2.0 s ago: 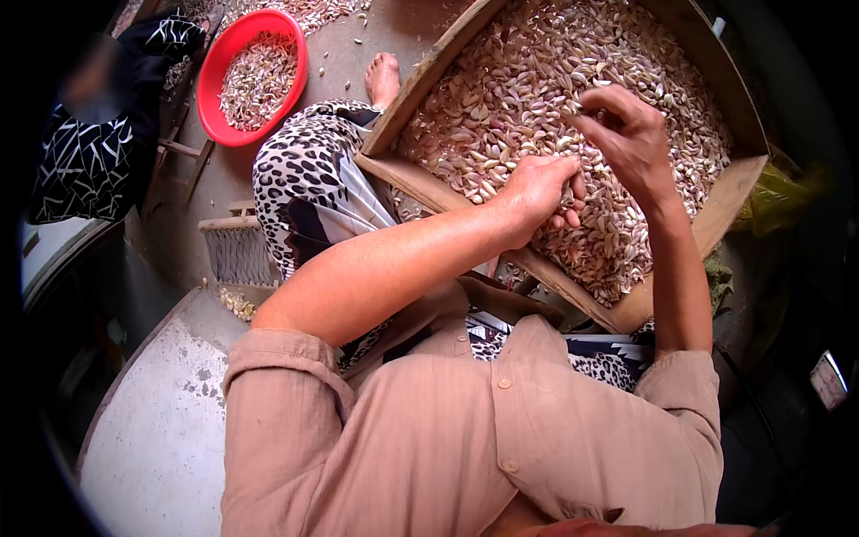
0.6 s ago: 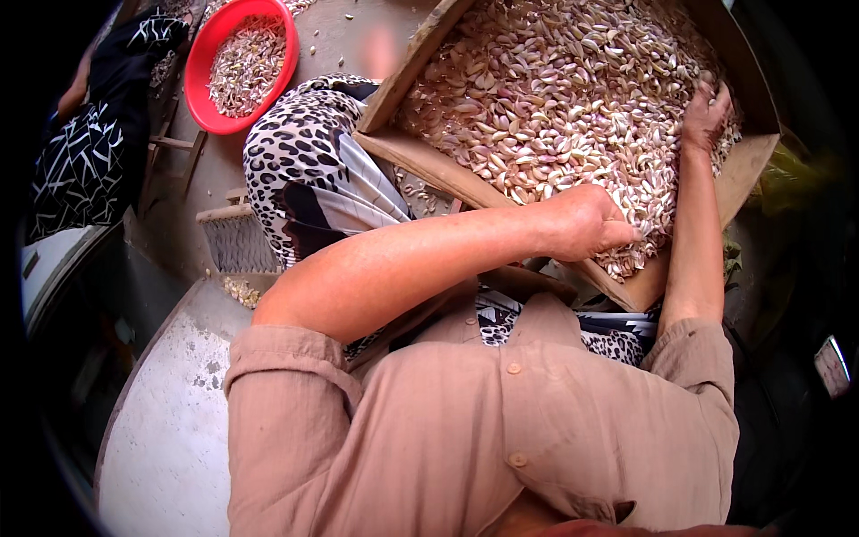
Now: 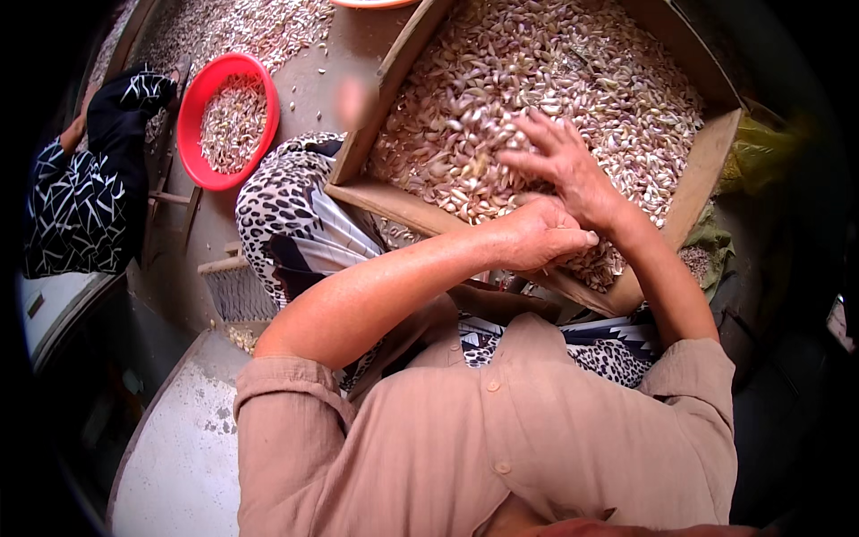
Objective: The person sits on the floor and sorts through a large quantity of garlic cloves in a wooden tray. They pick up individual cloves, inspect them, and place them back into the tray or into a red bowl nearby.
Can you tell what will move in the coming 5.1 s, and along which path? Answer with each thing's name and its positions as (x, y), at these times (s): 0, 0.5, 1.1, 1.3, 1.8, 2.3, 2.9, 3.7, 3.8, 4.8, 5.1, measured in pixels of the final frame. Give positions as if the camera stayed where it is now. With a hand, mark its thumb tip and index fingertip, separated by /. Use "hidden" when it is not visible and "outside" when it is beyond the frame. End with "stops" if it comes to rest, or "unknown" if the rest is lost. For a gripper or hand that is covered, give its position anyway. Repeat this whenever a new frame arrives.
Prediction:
garlic clove: hidden hidden hidden hidden hidden (579, 111) (582, 166) hidden hidden hidden hidden
left hand: (596, 240)/(554, 261) (588, 246)/(549, 263) (586, 245)/(547, 265) (586, 247)/(545, 268) (587, 250)/(547, 270) (586, 226)/(553, 251) (569, 168)/(557, 204) (557, 165)/(540, 204) (557, 165)/(541, 204) (561, 178)/(542, 215) (561, 183)/(543, 221)
right hand: (525, 189)/(514, 154) (619, 164)/(621, 157) (634, 128)/(633, 118) (637, 127)/(636, 119) (581, 113)/(578, 97) (584, 108)/(582, 104) (595, 165)/(582, 150) (595, 150)/(597, 129) (609, 143)/(615, 123) (639, 150)/(659, 142) (592, 149)/(611, 110)

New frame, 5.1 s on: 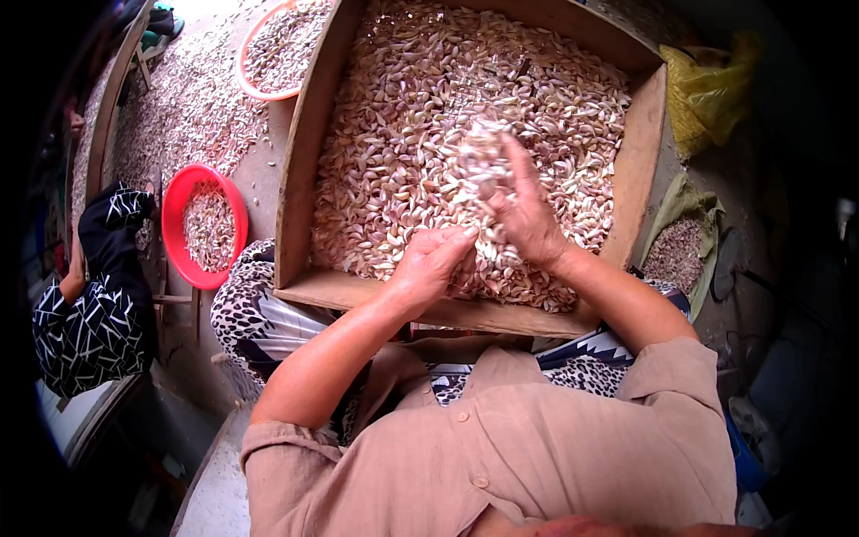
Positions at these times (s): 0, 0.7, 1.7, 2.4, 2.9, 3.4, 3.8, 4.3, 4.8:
handful of garlic cloves: hidden hidden (441, 249) (449, 273) hidden hidden hidden hidden hidden
garlic clove: hidden hidden hidden hidden hidden (515, 158) (510, 157) (471, 217) (475, 213)
left hand: (471, 228)/(465, 269) (471, 234)/(460, 274) (442, 209)/(453, 238) (474, 230)/(458, 266) (501, 279)/(468, 305) (500, 271)/(470, 300) (488, 241)/(476, 275) (468, 212)/(473, 247) (471, 211)/(476, 249)
right hand: (487, 186)/(509, 132) (596, 110)/(592, 92) (508, 162)/(511, 165) (608, 94)/(630, 80) (584, 105)/(597, 88) (522, 160)/(520, 152) (517, 167)/(513, 163) (488, 233)/(486, 224) (485, 232)/(489, 225)

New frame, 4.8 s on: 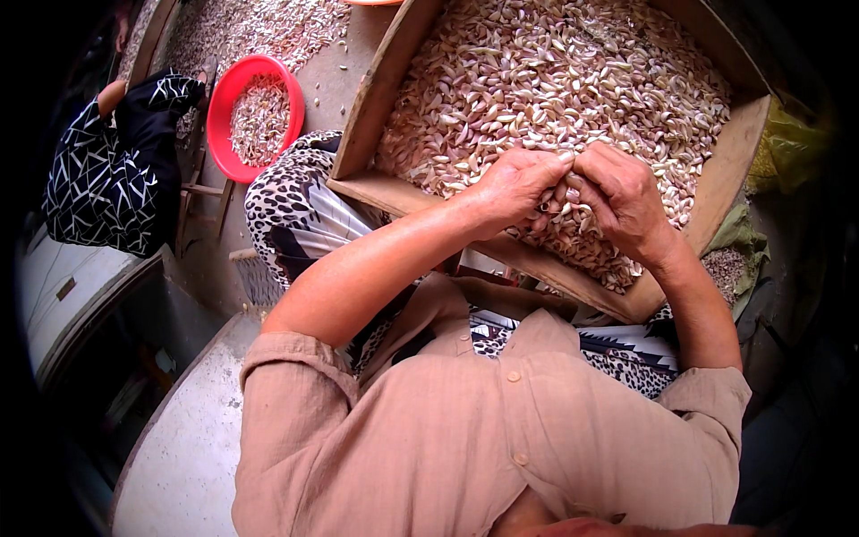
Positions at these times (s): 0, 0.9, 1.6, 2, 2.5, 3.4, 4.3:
handful of garlic cloves: hidden (546, 192) (540, 191) (534, 187) (537, 188) (499, 155) hidden
garlic clove: (570, 158) (570, 164) (565, 161) (553, 152) hidden hidden hidden
left hand: (567, 155)/(560, 196) (564, 155)/(567, 185) (558, 152)/(568, 178) (550, 149)/(563, 171) (551, 145)/(557, 177) (507, 93)/(524, 139) (191, 93)/(218, 84)
right hand: (577, 180)/(583, 175) (581, 177)/(572, 171) (580, 173)/(571, 171) (589, 164)/(579, 159) (591, 169)/(590, 163) (620, 127)/(620, 117) (701, 102)/(720, 96)

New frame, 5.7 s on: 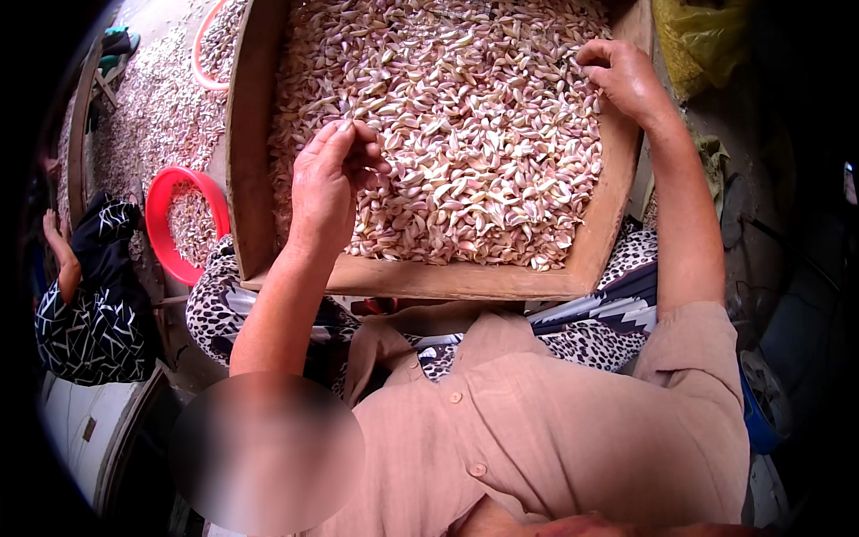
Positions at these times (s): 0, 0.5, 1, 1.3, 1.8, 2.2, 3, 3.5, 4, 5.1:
garlic clove: hidden hidden hidden hidden hidden (498, 44) (402, 139) hidden hidden hidden
left hand: (345, 127)/(367, 135) (349, 130)/(372, 139) (361, 134)/(379, 144) (359, 131)/(378, 141) (362, 127)/(381, 140) (370, 128)/(387, 139) (384, 129)/(420, 148) (392, 134)/(407, 161) (355, 118)/(367, 144) (358, 126)/(373, 139)
right hand: (589, 69)/(581, 59) (611, 55)/(598, 40) (597, 52)/(588, 21) (591, 46)/(588, 12) (526, 37)/(524, 19) (502, 50)/(501, 38) (431, 118)/(424, 100) (457, 100)/(455, 55) (491, 121)/(507, 129) (493, 69)/(483, 58)

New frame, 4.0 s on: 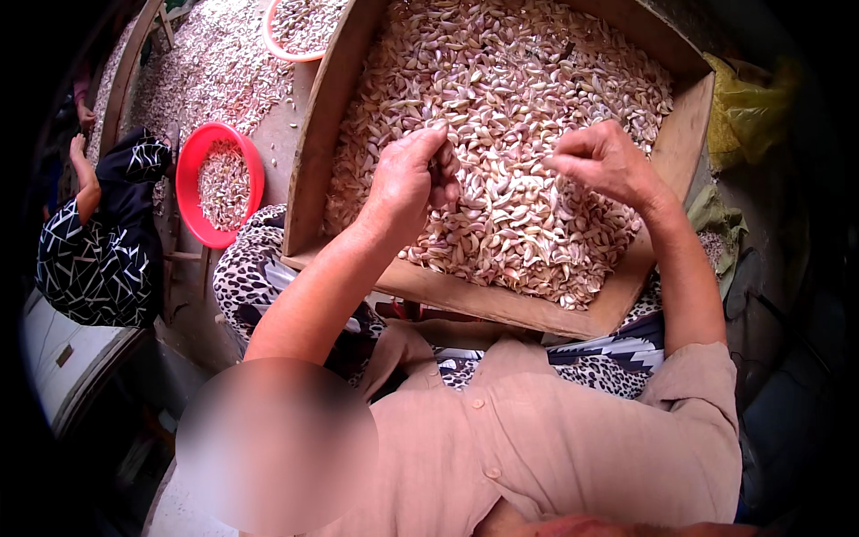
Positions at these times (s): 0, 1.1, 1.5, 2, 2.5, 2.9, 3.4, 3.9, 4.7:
left hand: (438, 128)/(445, 156) (437, 136)/(449, 152) (445, 138)/(457, 155) (427, 134)/(440, 149) (418, 149)/(430, 162) (446, 156)/(456, 170) (468, 163)/(483, 182) (415, 131)/(430, 156) (372, 133)/(381, 157)
right hand: (558, 164)/(568, 174) (566, 115)/(559, 103) (549, 120)/(548, 108) (573, 125)/(576, 122) (594, 173)/(587, 161) (571, 180)/(566, 166) (563, 181)/(563, 173) (580, 167)/(582, 163) (501, 278)/(472, 267)

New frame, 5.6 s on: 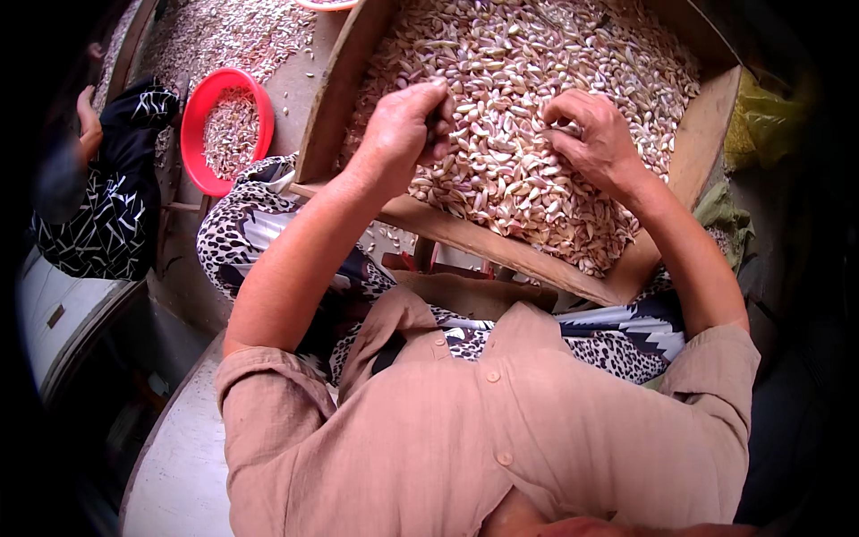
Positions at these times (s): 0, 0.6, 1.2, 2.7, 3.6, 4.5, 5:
garlic clove: hidden hidden hidden hidden hidden (585, 211) (604, 195)
left hand: (438, 84)/(444, 114) (476, 107)/(482, 139) (483, 110)/(496, 142) (406, 63)/(428, 69) (401, 56)/(424, 63) (420, 66)/(442, 73) (467, 96)/(485, 111)
right hand: (553, 127)/(556, 119) (564, 131)/(557, 119) (547, 117)/(544, 109) (623, 130)/(612, 118) (603, 224)/(598, 207) (602, 216)/(591, 206) (613, 204)/(610, 196)

